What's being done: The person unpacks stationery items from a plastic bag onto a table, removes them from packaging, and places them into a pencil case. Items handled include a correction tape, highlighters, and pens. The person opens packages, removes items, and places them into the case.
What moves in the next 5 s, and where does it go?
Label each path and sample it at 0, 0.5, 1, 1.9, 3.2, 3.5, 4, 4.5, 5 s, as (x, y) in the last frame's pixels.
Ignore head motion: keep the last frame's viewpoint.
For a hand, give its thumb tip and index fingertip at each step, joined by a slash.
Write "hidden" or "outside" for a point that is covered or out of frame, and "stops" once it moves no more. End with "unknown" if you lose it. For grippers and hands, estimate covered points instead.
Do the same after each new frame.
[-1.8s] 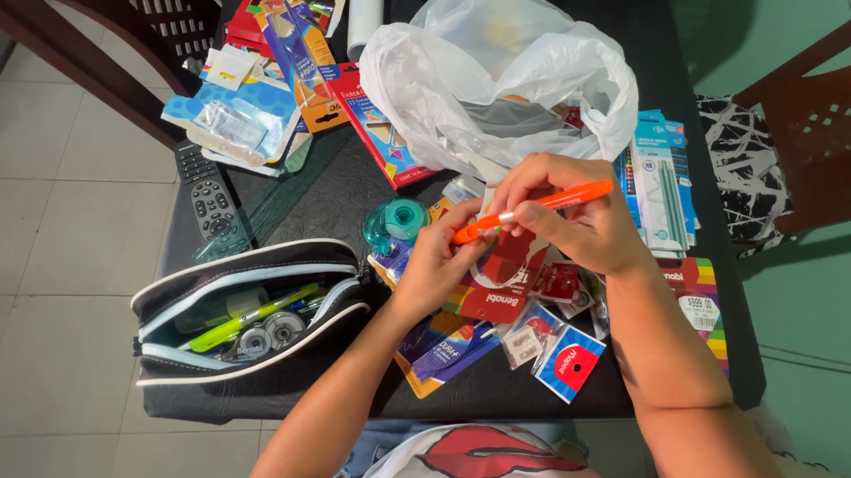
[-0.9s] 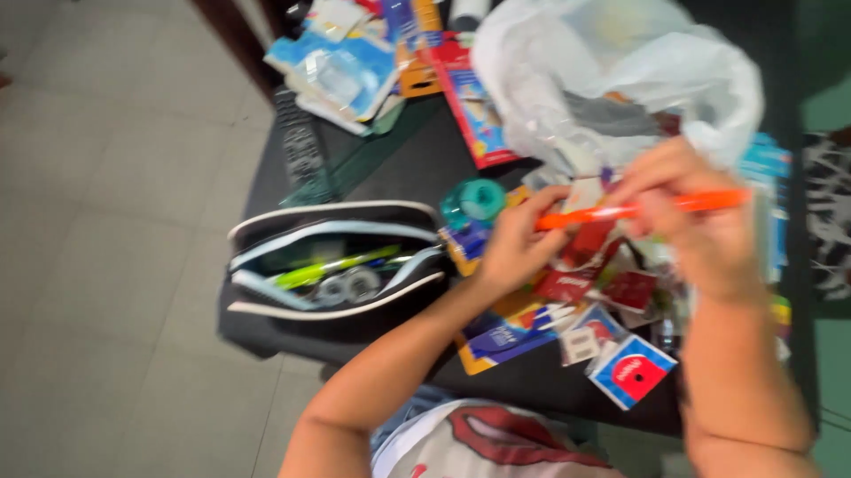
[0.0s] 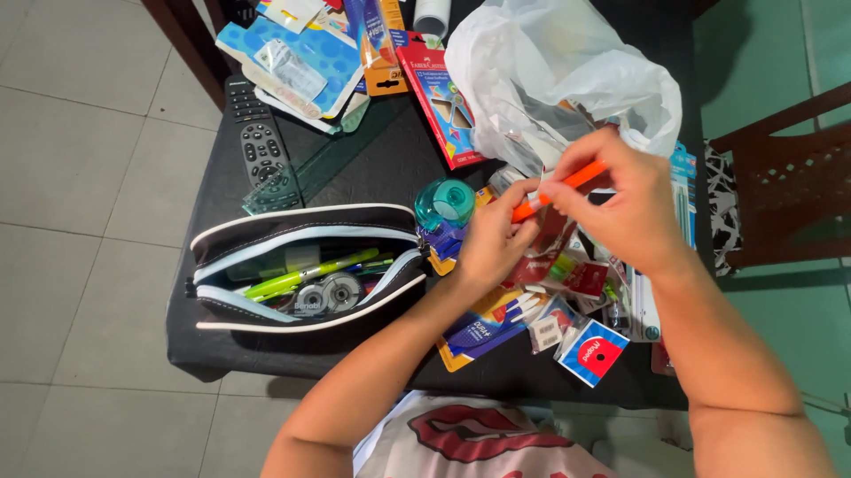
orange highlighter: (561, 190) (561, 192) (365, 265) (324, 301) stops
green highlighter: hidden hidden hidden (551, 253) (606, 190) (628, 180) (626, 180) (638, 174) (636, 186)
clear highlighter packet with red top: hidden hidden hidden (555, 250) (621, 177) (639, 166) (634, 165) (647, 160) (646, 167)
torn red Benabi blister card: (543, 239) (538, 251) (559, 214) (478, 133) (518, 262) stops
left hand: (531, 220)/(545, 189) (536, 224)/(543, 191) (536, 213)/(530, 177) (456, 158)/(415, 118) (541, 180)/(533, 142) (525, 195)/(527, 170) (533, 195)/(523, 196) (549, 203)/(542, 185) (553, 213)/(531, 213)
right hand: (546, 182)/(562, 173) (559, 175)/(572, 172) (381, 271)/(391, 274) (584, 241)/(584, 224) (674, 184)/(691, 150) (715, 144)/(726, 141) (711, 131)/(716, 132) (727, 135)/(724, 119) (719, 139)/(733, 123)

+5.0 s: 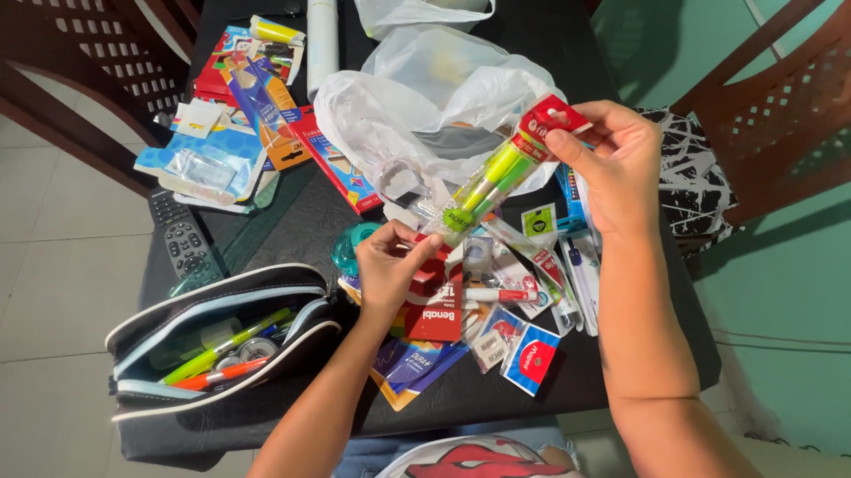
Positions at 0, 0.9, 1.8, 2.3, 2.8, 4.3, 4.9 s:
green highlighter: (496, 194) (492, 183) (516, 216) (500, 229) (548, 238) (528, 291) (503, 228)
clear highlighter packet with red top: (503, 174) (512, 172) (518, 202) (504, 216) (552, 242) (540, 313) (512, 226)
left hand: (441, 238)/(424, 242) (547, 165)/(542, 138) (528, 157)/(520, 147) (543, 176)/(531, 154) (549, 191)/(544, 188) (517, 215)/(501, 233) (538, 180)/(542, 174)
right hand: (548, 132)/(562, 113) (534, 169)/(540, 153) (525, 159)/(538, 147) (520, 185)/(535, 178) (551, 188)/(556, 188) (539, 203)/(536, 221) (548, 188)/(550, 200)

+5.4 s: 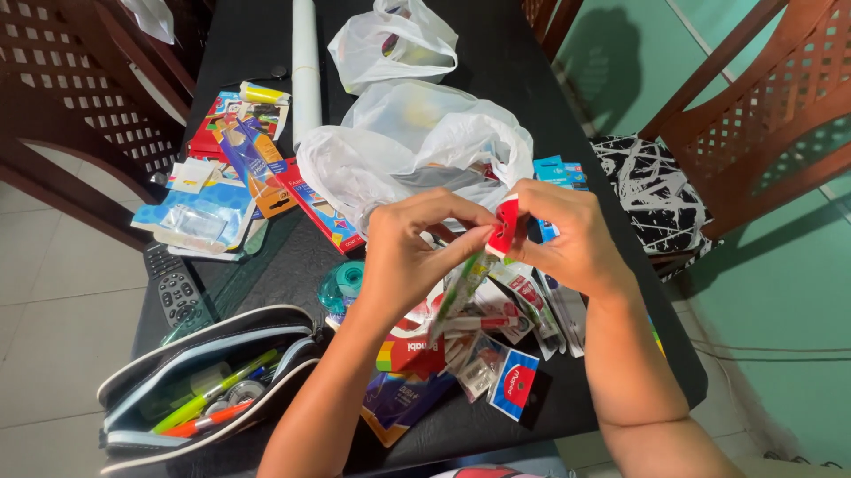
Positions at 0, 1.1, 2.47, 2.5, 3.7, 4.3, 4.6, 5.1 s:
green highlighter: (468, 276) (500, 307) (478, 238) (476, 237) (470, 227) (473, 230) (477, 190) (476, 194)
clear highlighter packet with red top: (473, 268) (505, 313) (484, 238) (483, 237) (475, 220) (481, 221) (491, 180) (487, 184)
left hand: (497, 228)/(494, 227) (477, 231)/(474, 247) (468, 186)/(467, 185) (468, 186)/(468, 185) (462, 190)/(469, 189) (463, 175)/(472, 164) (490, 205)/(479, 179) (481, 207)/(472, 190)
right hand: (490, 240)/(509, 232) (507, 223)/(510, 246) (486, 176)/(492, 172) (486, 177)/(488, 173) (490, 177)/(493, 177) (494, 167)/(498, 165) (528, 157)/(534, 128) (514, 168)/(524, 165)

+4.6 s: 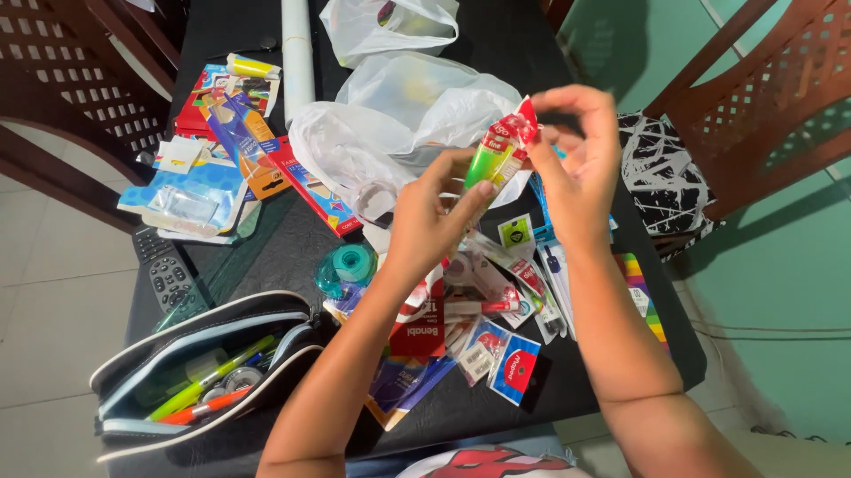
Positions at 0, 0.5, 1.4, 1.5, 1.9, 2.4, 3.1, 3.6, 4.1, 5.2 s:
green highlighter: (480, 170) (478, 175) (521, 143) (522, 137) (557, 143) (554, 159) (535, 174) (529, 162) (552, 172) (528, 154)
clear highlighter packet with red top: (495, 159) (490, 164) (512, 152) (514, 149) (545, 161) (547, 163) (533, 165) (520, 171) (538, 183) (452, 191)
left hand: (493, 186)/(482, 158) (483, 188)/(474, 171) (465, 175)/(486, 145) (466, 178)/(490, 140) (502, 211)/(517, 159) (509, 219)/(518, 169) (489, 213)/(499, 210) (491, 220)/(506, 205) (508, 210)/(521, 221) (428, 201)/(424, 209)
right hand: (535, 135)/(542, 103) (520, 146)/(530, 144) (580, 95)/(570, 95) (580, 95)/(570, 92) (608, 90)/(594, 81) (602, 104)/(602, 91) (548, 147)/(584, 85) (528, 144)/(550, 118) (574, 130)/(570, 123) (513, 155)/(520, 135)

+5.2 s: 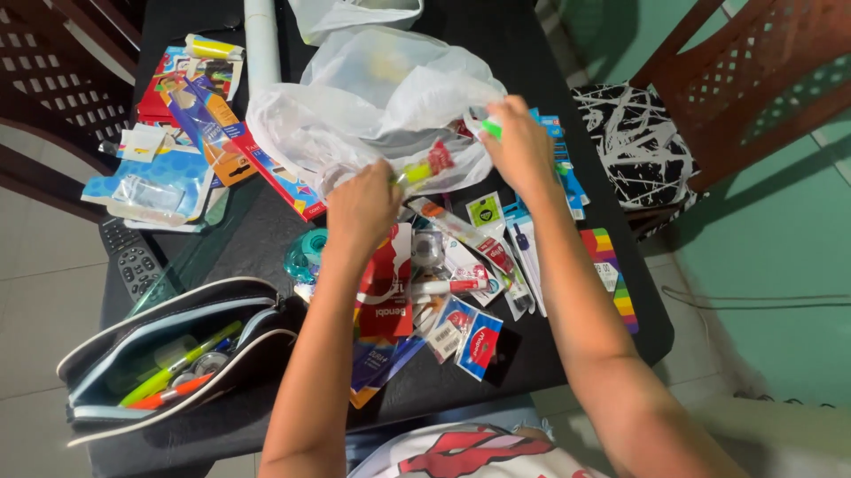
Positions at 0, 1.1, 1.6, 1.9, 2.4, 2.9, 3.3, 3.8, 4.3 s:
green highlighter: (495, 130) (493, 161) (441, 232) (433, 222) (388, 180) (373, 198) (370, 192) (394, 174) (419, 227)
large white plastic bag: (379, 117) (405, 118) stops
left hand: (393, 182)/(390, 190) (444, 184)/(453, 158) (411, 271)/(409, 301) (400, 264)/(387, 320) (391, 266)/(371, 246) (398, 271)/(380, 255) (401, 272)/(383, 258) (373, 262)/(364, 265) (363, 270)/(354, 273)
right hand: (479, 132)/(486, 111) (480, 172)/(467, 154) (378, 269)/(392, 281) (358, 256)/(368, 270) (351, 197)/(353, 189) (332, 216)/(333, 208) (331, 209)/(333, 202) (362, 180)/(357, 184) (378, 228)/(379, 230)

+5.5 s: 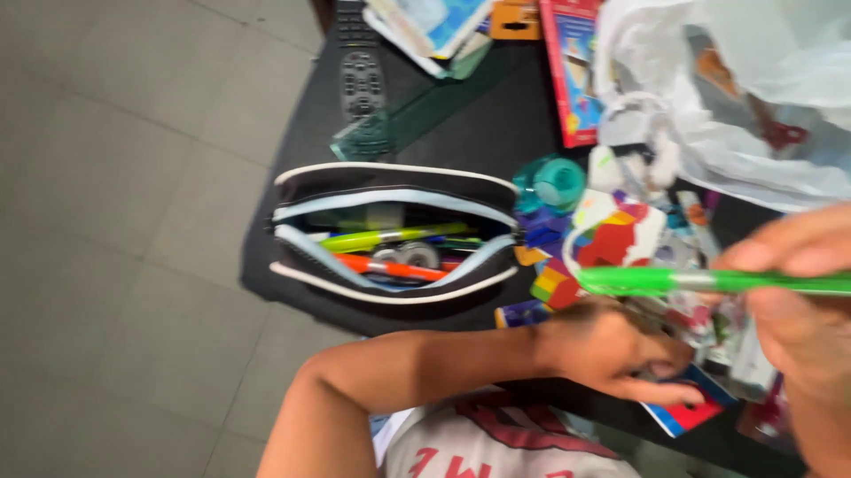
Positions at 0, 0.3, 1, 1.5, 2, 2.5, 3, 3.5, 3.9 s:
green highlighter: (711, 281) (476, 236) (356, 204) stops
torn red Benabi blister card: (605, 246) (605, 246) (605, 246) (605, 246) (645, 264) (641, 363) (651, 409) outside outside
left hand: (690, 399)/(657, 367) (673, 431)/(673, 392) (680, 378)/(664, 359) (631, 204)/(610, 178) (653, 198)/(668, 144) (633, 429)/(628, 378) outside/(713, 390) outside outside
right hand: (770, 296)/(798, 264) (497, 252)/(496, 254) (665, 198)/(678, 193) outside (811, 333)/(803, 322) outside/(760, 307) (674, 451)/(690, 387) outside/(838, 424) (845, 379)/(840, 370)

